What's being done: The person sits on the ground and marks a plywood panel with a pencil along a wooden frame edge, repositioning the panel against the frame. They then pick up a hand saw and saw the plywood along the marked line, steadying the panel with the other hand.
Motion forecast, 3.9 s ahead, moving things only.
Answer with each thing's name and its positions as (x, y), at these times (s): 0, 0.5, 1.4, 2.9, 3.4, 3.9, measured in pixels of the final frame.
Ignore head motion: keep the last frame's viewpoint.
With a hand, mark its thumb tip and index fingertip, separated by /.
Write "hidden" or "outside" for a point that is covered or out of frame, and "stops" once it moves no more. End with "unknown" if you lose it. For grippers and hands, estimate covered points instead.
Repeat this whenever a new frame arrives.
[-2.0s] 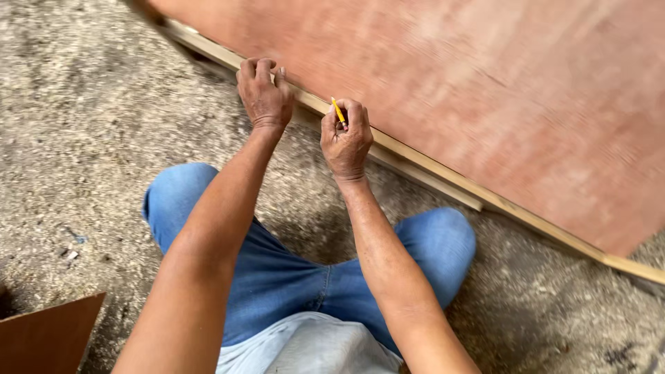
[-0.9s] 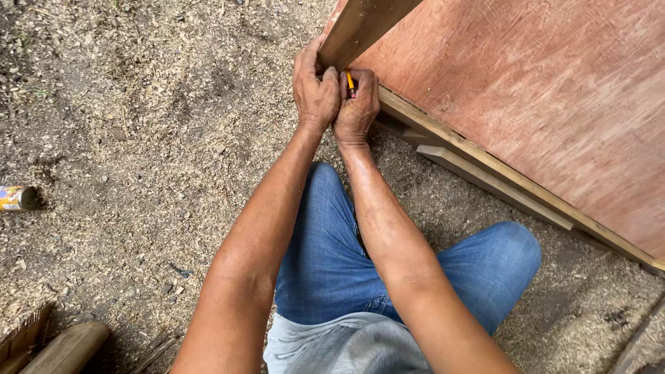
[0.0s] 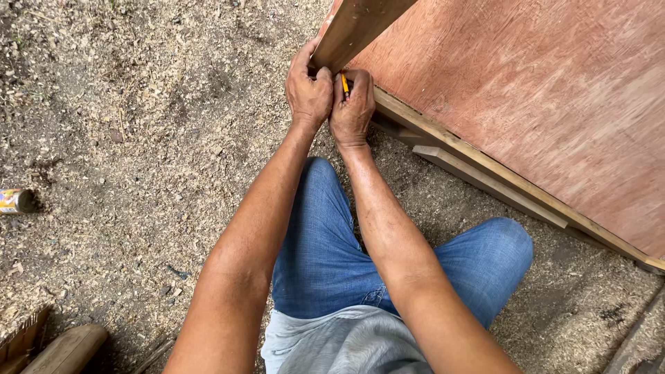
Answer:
reddish plywood panel: (540, 99) (540, 97) (521, 119) outside outside outside
yellow pencil: (345, 85) (347, 86) hidden outside outside hidden
left hand: (324, 66)/(321, 25) (325, 66)/(320, 26) (526, 175)/(514, 172) unknown
right hand: (336, 67)/(345, 64) (339, 68)/(347, 62) (597, 160)/(588, 171) outside outside outside

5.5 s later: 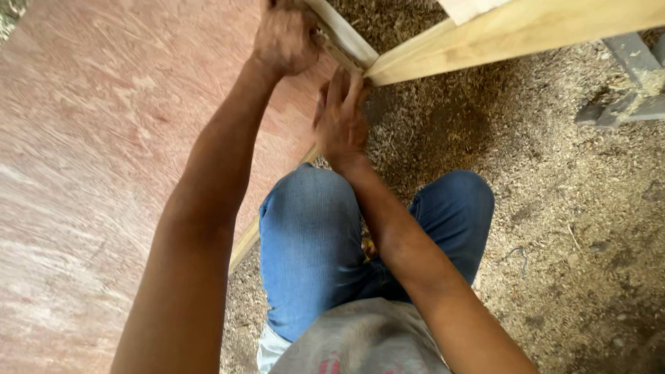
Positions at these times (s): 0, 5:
reddish plywood panel: (104, 177) outside
right hand: (317, 90)/(342, 62) (98, 21)/(112, 60)

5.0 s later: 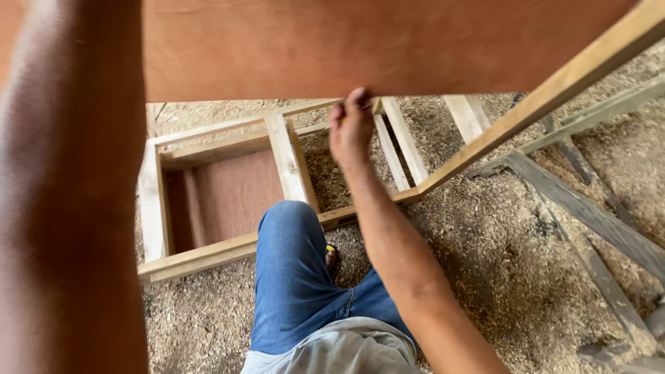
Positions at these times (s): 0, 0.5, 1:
reddish plywood panel: (332, 42) (275, 83) (286, 71)
right hand: (359, 87)/(350, 98) (250, 160)/(247, 171) (252, 186)/(257, 202)

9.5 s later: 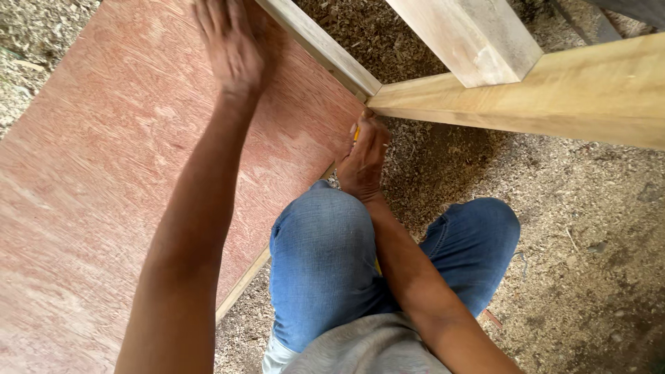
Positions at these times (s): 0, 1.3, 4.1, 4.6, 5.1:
reddish plywood panel: (99, 203) (85, 238) stops
yellow pencil: (357, 133) (360, 131) hidden hidden outside
left hand: (251, 1)/outside (320, 89)/(278, 48) outside outside (232, 1)/outside

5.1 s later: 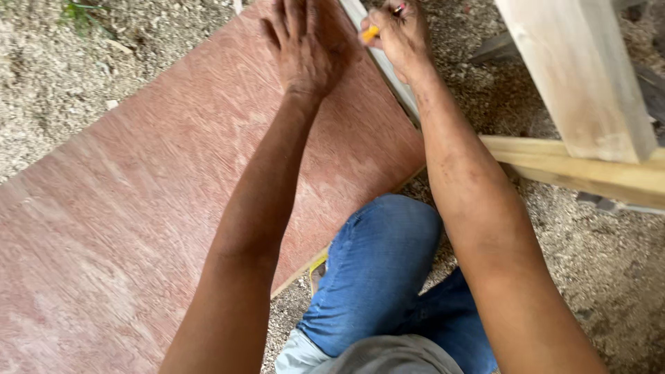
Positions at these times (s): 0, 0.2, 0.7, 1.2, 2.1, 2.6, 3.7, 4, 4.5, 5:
reddish plywood panel: (146, 229) (146, 229) (145, 265) (119, 261) (177, 263) (181, 262) (199, 261) stops
left hand: (336, 40)/outside (343, 48)/outside (306, 124)/(266, 72) (272, 177)/(225, 135) (358, 258)/(334, 166) (345, 245)/(358, 177) (357, 223)/(360, 185) (352, 224)/(354, 184) (351, 220)/(353, 179) (378, 207)/(369, 172)
right hand: outside (393, 63)/(374, 49) (356, 101)/(386, 83) (359, 94)/(402, 63) (403, 35)/(403, 42) (398, 41)/(404, 49) (402, 42)/(420, 50) (407, 41)/(427, 52) (406, 43)/(425, 56) (408, 47)/(425, 59)

